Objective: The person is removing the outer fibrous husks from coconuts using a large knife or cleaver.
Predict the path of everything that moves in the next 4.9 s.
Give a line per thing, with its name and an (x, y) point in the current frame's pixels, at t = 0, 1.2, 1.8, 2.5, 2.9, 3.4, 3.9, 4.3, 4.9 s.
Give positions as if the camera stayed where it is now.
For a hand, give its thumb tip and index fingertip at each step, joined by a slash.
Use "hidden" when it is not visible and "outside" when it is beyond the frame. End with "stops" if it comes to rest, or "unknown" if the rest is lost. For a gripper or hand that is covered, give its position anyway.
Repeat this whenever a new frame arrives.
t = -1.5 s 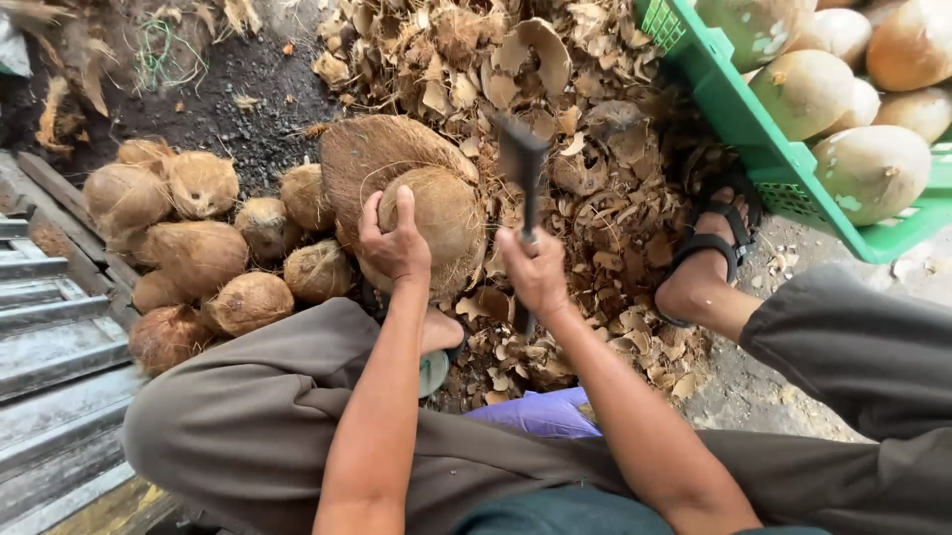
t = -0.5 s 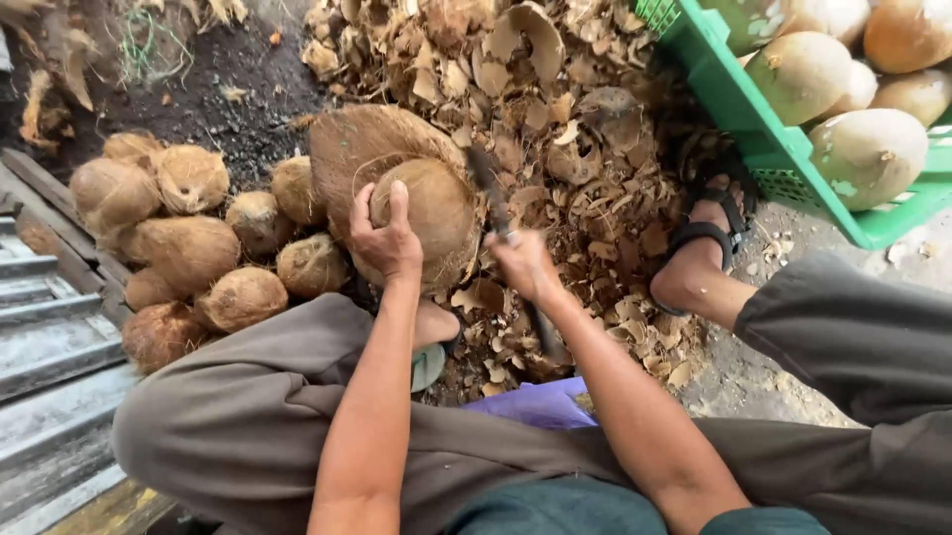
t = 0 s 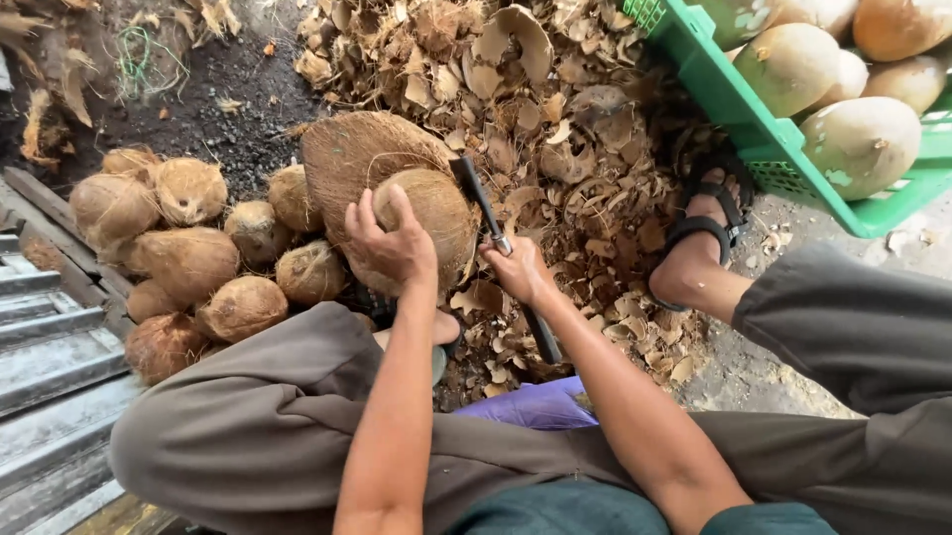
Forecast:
brown coconut: (419, 218) (407, 215) (413, 220) (407, 218) (411, 208) (411, 209) (414, 207) (406, 212) (406, 236)
dark steel cleaver: (503, 248) (527, 194) (508, 254) (509, 243) (500, 248) (500, 232) (495, 224) (512, 244) (515, 238)
left hand: (398, 183)/(371, 187) (384, 161)/(372, 171) (426, 183)/(371, 181) (401, 174)/(376, 177) (406, 164)/(385, 171) (406, 163)/(386, 171) (408, 162)/(388, 171) (408, 174)/(379, 181) (451, 210)/(379, 191)
right hand: (481, 251)/(487, 269) (495, 195)/(504, 225) (488, 264)/(495, 275) (484, 249)/(501, 272) (475, 248)/(496, 281) (474, 238)/(493, 276) (463, 234)/(486, 264) (479, 248)/(501, 265) (487, 247)/(499, 259)

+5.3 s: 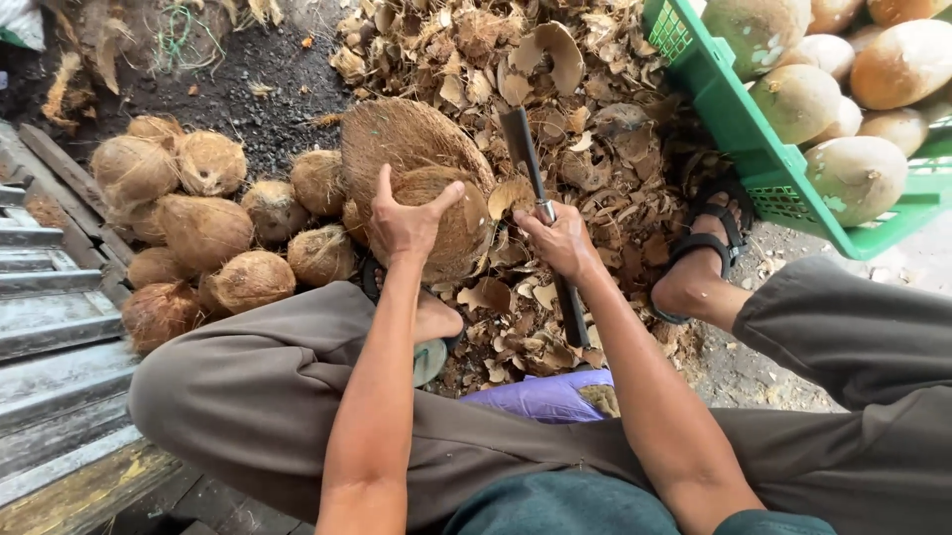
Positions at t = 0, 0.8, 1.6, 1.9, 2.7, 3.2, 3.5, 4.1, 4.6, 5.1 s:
brown coconut: (434, 215) (441, 207) (445, 202) (444, 200) (442, 194) (445, 207) (441, 184) (445, 199) (442, 212) (443, 207)
dark steel cleaver: (546, 215) (546, 206) (559, 183) (558, 180) (555, 178) (550, 200) (536, 203) (531, 220) (551, 220) (565, 186)
left hand: (466, 189)/(393, 163) (468, 187)/(404, 181) (442, 152)/(425, 159) (442, 151)/(427, 158) (440, 155)/(428, 162) (441, 158)/(427, 164) (438, 155)/(424, 160) (437, 153)/(424, 159) (450, 171)/(416, 170) (441, 170)/(418, 171)
right hand: (519, 213)/(534, 233) (517, 214)/(526, 242) (527, 191)/(538, 218) (522, 191)/(533, 232) (524, 193)/(530, 227) (515, 204)/(524, 236) (511, 215)/(521, 244) (511, 224)/(516, 251) (527, 211)/(534, 229) (526, 200)/(535, 239)

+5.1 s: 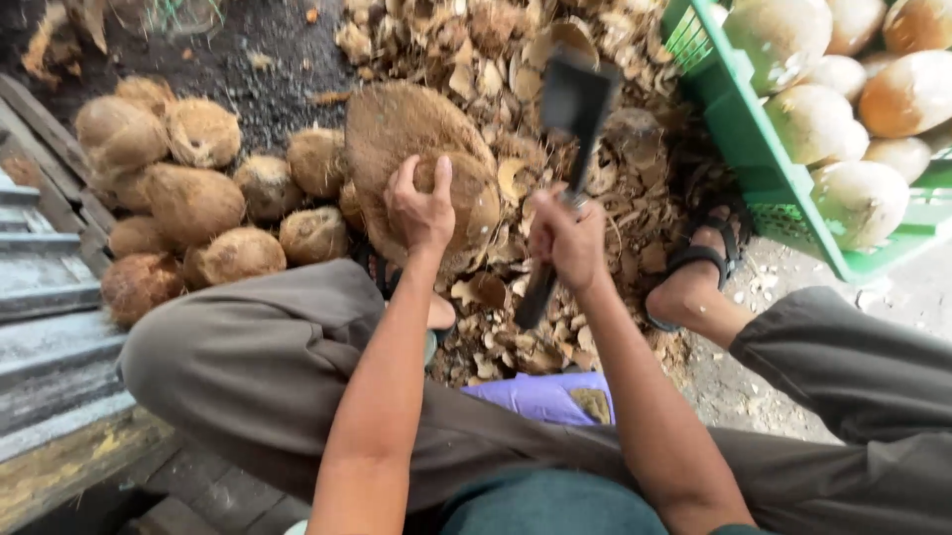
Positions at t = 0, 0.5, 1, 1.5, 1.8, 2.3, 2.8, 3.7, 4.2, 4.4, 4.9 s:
brown coconut: (445, 201) (441, 215) (442, 202) (445, 212) (451, 184) (447, 194) (449, 192) (455, 181) (454, 189) (456, 197) (459, 184)
dark steel cleaver: (574, 190) (553, 210) (524, 247) (537, 266) (538, 246) (535, 254) (562, 195) (529, 222) (543, 230) (567, 203) (538, 220)
left hand: (446, 163)/(421, 162) (444, 169)/(420, 166) (445, 168)/(419, 165) (475, 181)/(415, 161) (465, 163)/(425, 144) (455, 146)/(420, 149) (452, 140)/(429, 151) (458, 137)/(435, 150) stops
right hand: (533, 202)/(539, 242) (514, 221)/(515, 241) (509, 236)/(512, 259) (507, 257)/(509, 265) (506, 241)/(513, 254) (509, 246)/(515, 252) (529, 199)/(534, 225) (520, 212)/(522, 237) (516, 219)/(530, 247) (530, 198)/(533, 231) (523, 216)/(528, 244)

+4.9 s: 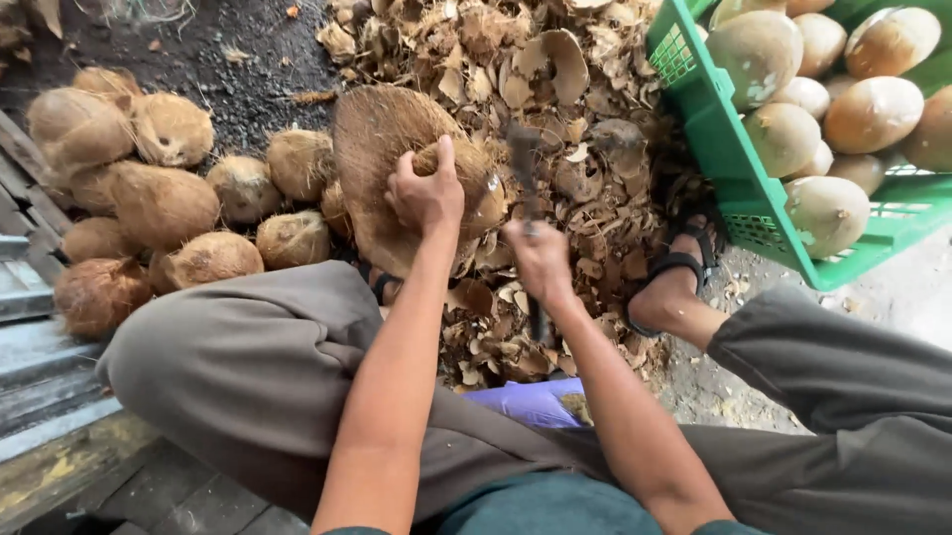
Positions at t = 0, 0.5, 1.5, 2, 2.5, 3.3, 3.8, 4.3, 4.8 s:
brown coconut: (451, 189) (452, 187) (435, 201) (435, 211) (432, 206) (434, 207) (435, 212) (433, 216) (437, 204)
dark steel cleaver: (531, 226) (535, 258) (558, 212) (518, 251) (534, 260) (533, 256) (524, 244) (523, 250) (539, 205)
left hand: (453, 144)/(422, 158) (457, 153)/(424, 164) (421, 158)/(406, 167) (422, 163)/(408, 170) (424, 163)/(405, 169) (458, 170)/(405, 165) (438, 167)/(414, 169) stops
right hand: (516, 222)/(521, 249) (504, 260)/(516, 280) (520, 222)/(523, 253) (490, 243)/(507, 270) (506, 245)/(517, 267) (510, 253)/(517, 270) (504, 234)/(513, 262) (493, 241)/(509, 270) (503, 219)/(513, 252)

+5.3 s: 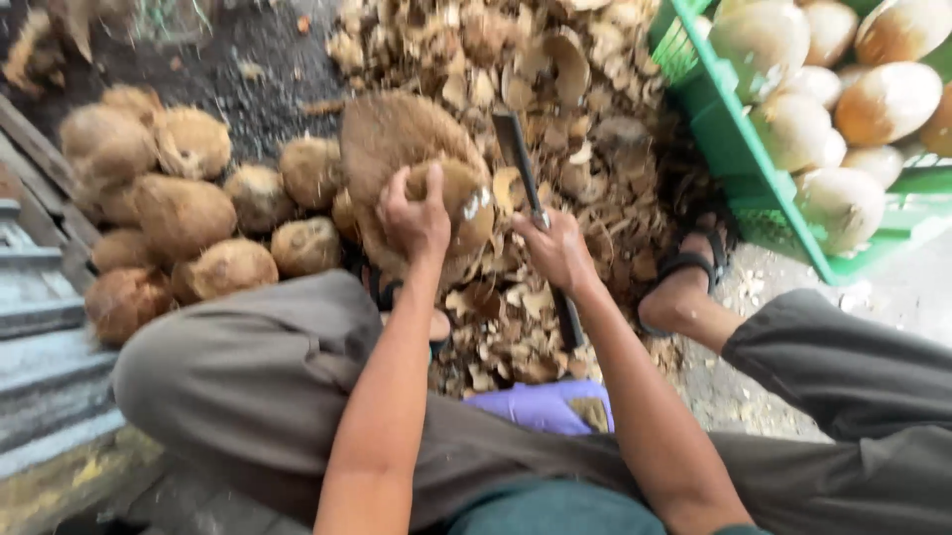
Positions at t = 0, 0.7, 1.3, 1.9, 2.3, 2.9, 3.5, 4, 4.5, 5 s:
brown coconut: (439, 208) (446, 190) (448, 196) (443, 200) (444, 203) (447, 202) (444, 207) (442, 197) (440, 196) (443, 186)
dark steel cleaver: (541, 221) (549, 206) (544, 204) (538, 226) (550, 202) (521, 249) (523, 264) (547, 213) (531, 227) (560, 189)
left hand: (440, 158)/(414, 161) (478, 189)/(418, 150) (462, 167)/(422, 148) (454, 174)/(408, 157) (457, 180)/(411, 168) (440, 175)/(402, 173) (433, 172)/(395, 179) (444, 162)/(415, 150) (447, 140)/(430, 141) (449, 143)/(430, 142)
right hand: (508, 209)/(529, 238) (518, 209)/(534, 236) (510, 210)/(517, 239) (512, 212)/(517, 241) (518, 205)/(520, 234) (501, 238)/(501, 255) (498, 253)/(503, 269) (524, 205)/(526, 214) (504, 216)/(518, 246) (523, 198)/(521, 232)

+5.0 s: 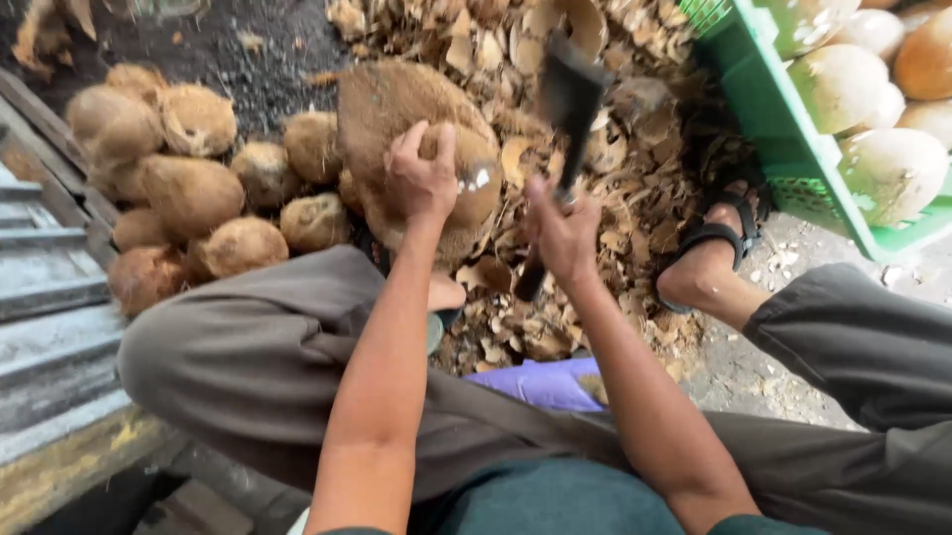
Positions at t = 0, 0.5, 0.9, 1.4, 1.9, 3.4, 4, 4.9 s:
brown coconut: (446, 177) (448, 190) (449, 187) (448, 183) (447, 190) stops
dark steel cleaver: (568, 178) (564, 198) (560, 200) (530, 223) (537, 244) (549, 209) (536, 252) (549, 203)
left hand: (450, 131)/(432, 130) (447, 133)/(431, 131) (452, 137)/(430, 135) (450, 136)/(430, 134) (445, 135)/(425, 135) (453, 175)/(402, 164) (449, 173)/(399, 164) (435, 162)/(398, 162)
right hand: (529, 189)/(527, 225) (522, 198)/(519, 232) (524, 199)/(527, 232) (501, 214)/(513, 246) (506, 229)/(521, 254) (516, 207)/(521, 236) (507, 251)/(519, 267) (517, 204)/(528, 233)

